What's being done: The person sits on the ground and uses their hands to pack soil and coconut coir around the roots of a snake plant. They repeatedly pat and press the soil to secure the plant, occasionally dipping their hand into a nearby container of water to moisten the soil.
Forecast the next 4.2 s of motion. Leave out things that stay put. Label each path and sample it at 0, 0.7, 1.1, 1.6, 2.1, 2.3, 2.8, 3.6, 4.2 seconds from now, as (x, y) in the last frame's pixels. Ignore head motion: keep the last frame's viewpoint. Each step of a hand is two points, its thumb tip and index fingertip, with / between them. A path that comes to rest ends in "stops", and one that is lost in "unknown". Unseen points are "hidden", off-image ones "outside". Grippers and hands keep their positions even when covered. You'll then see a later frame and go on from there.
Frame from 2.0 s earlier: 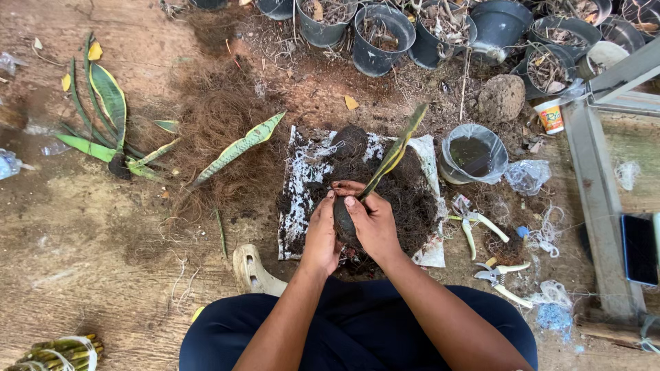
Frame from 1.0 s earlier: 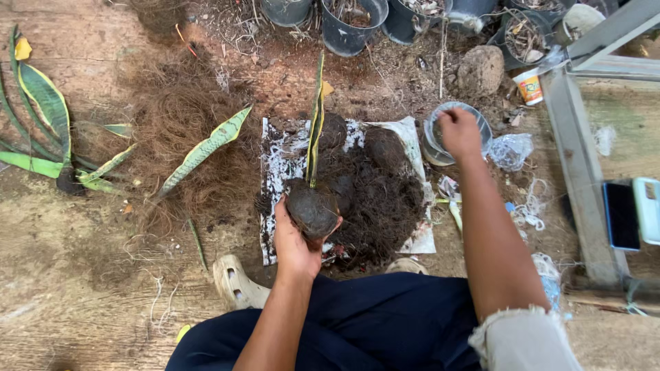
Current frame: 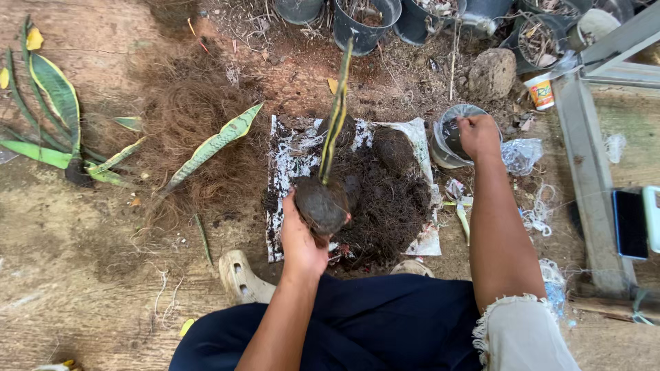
snake plant with soil root ball: (321, 203) (325, 199) (314, 197) (311, 193) (315, 190) (317, 192) (332, 198) (343, 205) (286, 199)
left hand: (289, 193)/(316, 186) (297, 189)/(325, 180) (284, 187)/(312, 174) (280, 186)/(306, 173) (280, 185)/(308, 172) (286, 184)/(312, 174) (299, 181)/(332, 177) (325, 189)/(334, 178) (257, 183)/(281, 173)
right hand: (461, 126)/(459, 126) (385, 196)/(384, 187) (386, 196)/(394, 195) (391, 176)/(388, 172) (361, 206)/(358, 184) (368, 201)/(362, 190) (378, 200)/(374, 187) (384, 178)/(382, 171) (377, 185)/(380, 178)

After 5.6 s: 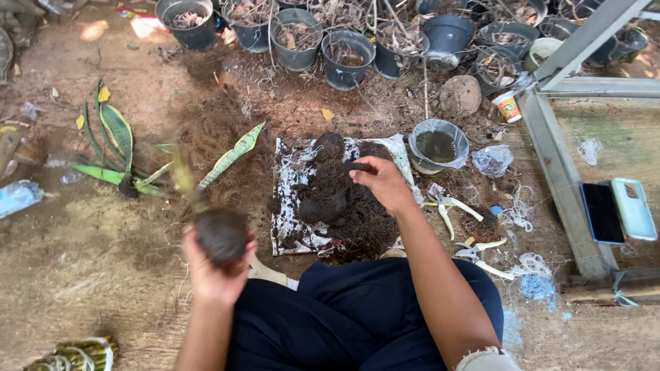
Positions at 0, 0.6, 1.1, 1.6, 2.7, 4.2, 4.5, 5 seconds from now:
snake plant with soil root ball: (220, 233) (325, 196) (306, 190) (306, 197) (314, 198) (312, 197) (304, 199) (296, 198)
left hand: (190, 228)/(221, 217) (302, 178)/(328, 182) (285, 182)/(303, 179) (286, 186)/(318, 188) (292, 186)/(318, 187) (280, 186)/(305, 182) (280, 188)/(302, 185) (266, 187)/(285, 181)
right hand: (352, 176)/(351, 168) (344, 170)/(345, 161) (316, 205)/(314, 161) (315, 186)/(312, 171) (318, 184)/(313, 168) (326, 177)/(315, 172) (312, 189)/(311, 175) (359, 162)/(360, 163)

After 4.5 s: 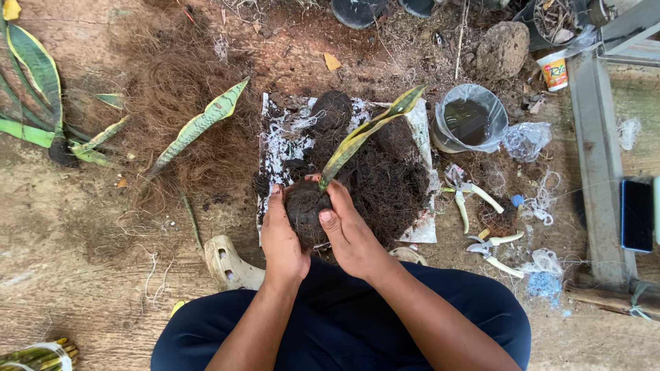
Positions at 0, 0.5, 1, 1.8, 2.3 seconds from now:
snake plant with soil root ball: (307, 210) (295, 204) (296, 203) (302, 202) (319, 198)
left hand: (274, 191)/(303, 184) (254, 187)/(280, 178) (255, 186)/(281, 177) (263, 186)/(290, 178) (290, 183)/(319, 177)
right hand: (322, 211)/(317, 176) (379, 150)/(376, 147) (357, 187)/(359, 158) (325, 197)/(325, 173) (318, 217)/(319, 191)

